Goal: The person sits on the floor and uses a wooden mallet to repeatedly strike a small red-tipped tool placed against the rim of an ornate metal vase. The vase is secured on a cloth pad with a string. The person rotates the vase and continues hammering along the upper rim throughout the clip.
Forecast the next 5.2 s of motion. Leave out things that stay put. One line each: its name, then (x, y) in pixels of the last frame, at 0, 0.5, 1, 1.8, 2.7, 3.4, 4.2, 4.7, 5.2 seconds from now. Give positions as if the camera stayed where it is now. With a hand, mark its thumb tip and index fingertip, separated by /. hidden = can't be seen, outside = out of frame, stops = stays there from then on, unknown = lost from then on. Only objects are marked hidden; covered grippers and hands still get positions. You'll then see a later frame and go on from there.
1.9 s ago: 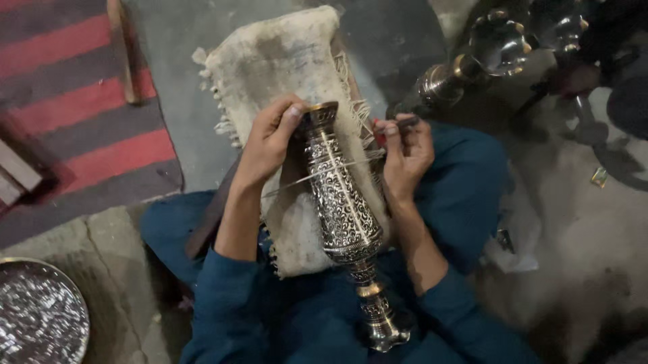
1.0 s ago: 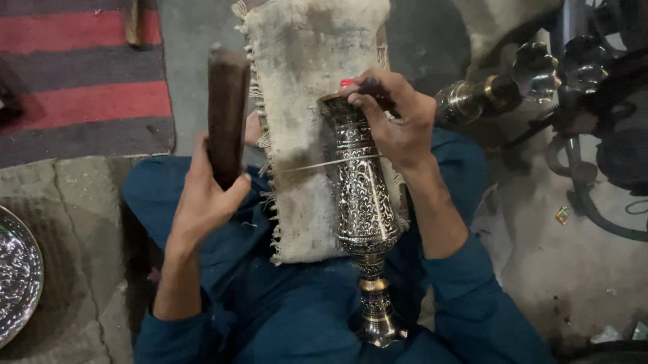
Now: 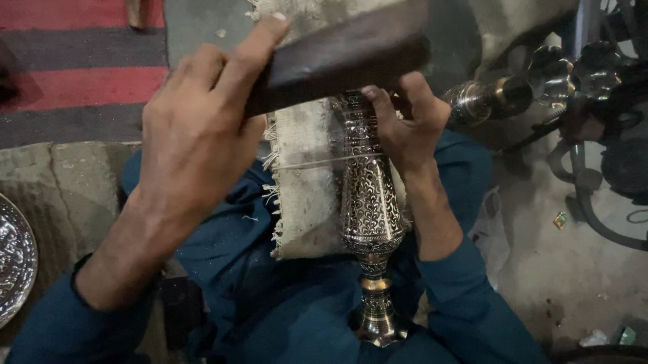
dark wooden mallet stick: (294, 76) (227, 66) (297, 65) (317, 68) (367, 56) (300, 57) (346, 53) (368, 27) (371, 28)
left hand: (250, 97)/(267, 42) (242, 76)/(268, 38) (256, 73)/(275, 30) (263, 99)/(279, 30) (280, 79)/(311, 22) (280, 70)/(306, 27) (278, 75)/(305, 19) (300, 41)/(353, 3) (305, 46)/(349, 1)
right hand: (369, 86)/(385, 86) (368, 86)/(373, 72) (370, 87)/(374, 80) (381, 83)/(391, 69) (380, 89)/(388, 85) (384, 86)/(389, 74) (397, 79)/(402, 73) (390, 90)/(397, 77) (395, 87)/(403, 76)

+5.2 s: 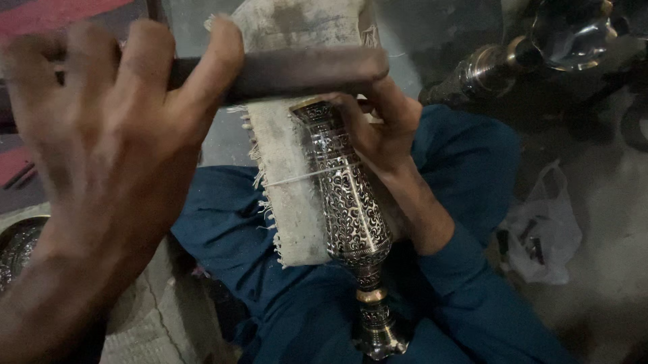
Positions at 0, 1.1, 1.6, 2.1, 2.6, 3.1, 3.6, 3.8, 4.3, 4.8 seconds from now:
dark wooden mallet stick: (182, 81) (191, 68) (290, 56) (230, 55) (186, 57) (282, 67) (178, 59) (215, 86) (195, 217) (195, 217)
small red-tipped chisel: hidden (340, 88) (343, 86) (347, 83) (349, 83) (355, 80) (349, 80) (397, 60) (417, 70) (387, 81)
left hand: (185, 89)/(201, 37) (174, 77)/(192, 27) (218, 71)/(234, 10) (190, 64)/(216, 22) (224, 35)/(259, 2) (216, 38)/(273, 7) (193, 45)/outside (178, 119)/(173, 64) (292, 115)/(281, 85) (305, 96)/(315, 102)
right hand: (338, 92)/(344, 78) (350, 91)/(351, 74) (348, 94)/(354, 83) (353, 84)/(355, 75) (355, 85)/(368, 72) (358, 81)/(362, 78) (353, 87)/(358, 74) (401, 65)/(399, 50) (411, 73)/(420, 52) (375, 90)/(379, 69)

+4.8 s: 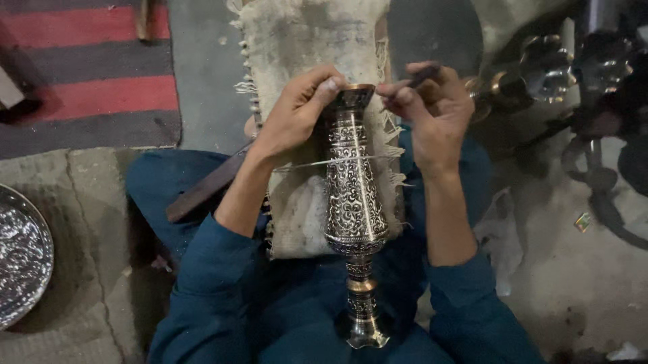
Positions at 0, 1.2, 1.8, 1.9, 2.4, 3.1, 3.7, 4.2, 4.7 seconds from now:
dark wooden mallet stick: (218, 180) (190, 120) (214, 75) (195, 100) (227, 86) (213, 103) (233, 82) (256, 59) (205, 77)
small red-tipped chisel: (413, 82) hidden (331, 78) (332, 78) (334, 77) (339, 78) (344, 79) (350, 73) (350, 76)
left hand: (339, 83)/(343, 92) (217, 120)/(201, 83) (211, 118)/(177, 58) (204, 104)/(195, 54) (212, 106)/(198, 55) (218, 108)/(209, 70) (224, 92)/(216, 38) (211, 84)/(210, 35) (210, 82)/(218, 44)
right hand: (401, 88)/(408, 71) (331, 90)/(326, 75) (326, 83)/(332, 68) (325, 82)/(331, 70) (329, 81)/(337, 76) (333, 80)/(332, 64) (340, 85)/(347, 71) (342, 79)/(354, 69) (346, 77)/(349, 69)

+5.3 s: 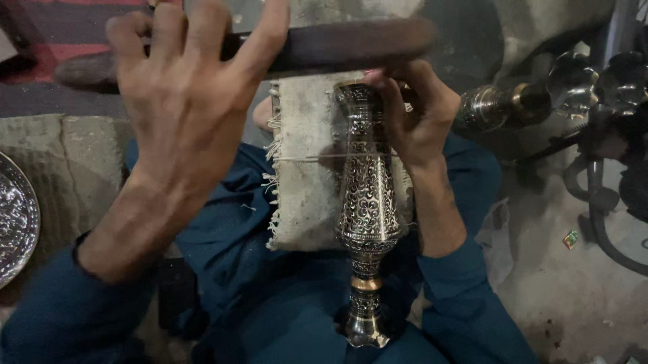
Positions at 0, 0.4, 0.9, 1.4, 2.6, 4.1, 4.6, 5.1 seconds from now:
dark wooden mallet stick: (248, 55) (303, 47) (344, 29) (266, 24) (283, 39) (325, 17) (366, 17) (359, 13)
small red-tipped chisel: (381, 74) (402, 69) (389, 72) (391, 73) hidden (399, 80) (400, 77) (431, 72)
left hand: (244, 55)/(262, 21) (281, 93)/(271, 42) (271, 31)/(301, 1) (272, 32)/outside (280, 23)/(320, 2) (327, 14)/outside outside (306, 54)/outside
right hand: (381, 77)/(380, 73) (394, 75)/(406, 61) (389, 81)/(397, 72) (391, 75)/(402, 61) (389, 79)/(392, 71) (404, 81)/(409, 68) (403, 81)/(407, 73) (436, 73)/(434, 63)

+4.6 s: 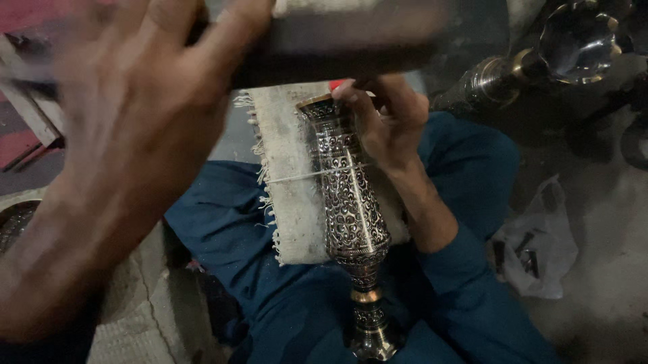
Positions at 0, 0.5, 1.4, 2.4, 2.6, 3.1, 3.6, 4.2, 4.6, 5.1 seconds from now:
dark wooden mallet stick: (248, 53) (263, 41) (279, 57) (213, 149) (200, 150) (207, 137) (218, 115) (215, 108) (212, 109) (222, 100)
small red-tipped chisel: (344, 84) (377, 71) (378, 82) hidden hidden hidden (304, 89) (307, 86) (318, 77) (310, 83)
left hand: (203, 41)/(230, 8) (225, 93)/(219, 20) (304, 79)/(271, 32) (199, 153)/(178, 121) (198, 160)/(156, 130) (216, 150)/(174, 113) (209, 133)/(170, 107) (197, 135)/(164, 106) (245, 146)/(192, 104) (212, 135)/(179, 87)
right hand: (349, 87)/(351, 79) (380, 71)/(379, 60) (375, 85)/(378, 66) (305, 103)/(296, 93) (303, 103)/(302, 96) (304, 95)/(299, 82) (304, 94)/(305, 79) (308, 88)/(302, 74) (314, 85)/(317, 68) (311, 93)/(310, 81)

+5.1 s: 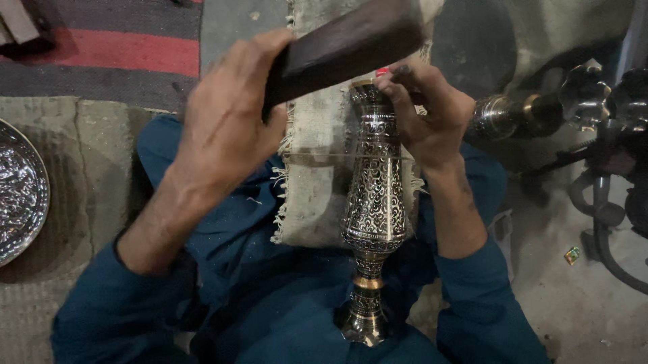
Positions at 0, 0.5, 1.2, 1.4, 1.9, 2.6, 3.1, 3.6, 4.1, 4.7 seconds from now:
dark wooden mallet stick: (314, 61) (309, 56) (295, 61) (301, 57) (281, 61) (259, 29) (371, 30) (328, 38) (283, 25) (349, 34)
small red-tipped chisel: (392, 72) (397, 69) hidden hidden hidden hidden (416, 70) hidden hidden (423, 76)
left hand: (279, 93)/(291, 34) (265, 82)/(286, 17) (261, 60)/(304, 20) (263, 55)/(309, 12) (271, 60)/(297, 13) (278, 26)/outside (296, 57)/outside (293, 42)/(332, 1) (278, 30)/outside (316, 36)/outside
right hand: (387, 81)/(393, 70) (388, 76)/(402, 67) (396, 74)/(402, 57) (391, 75)/(402, 60) (394, 74)/(398, 55) (397, 81)/(403, 71) (407, 75)/(421, 66) (406, 77)/(418, 69) (408, 77)/(417, 65) (419, 81)/(427, 73)

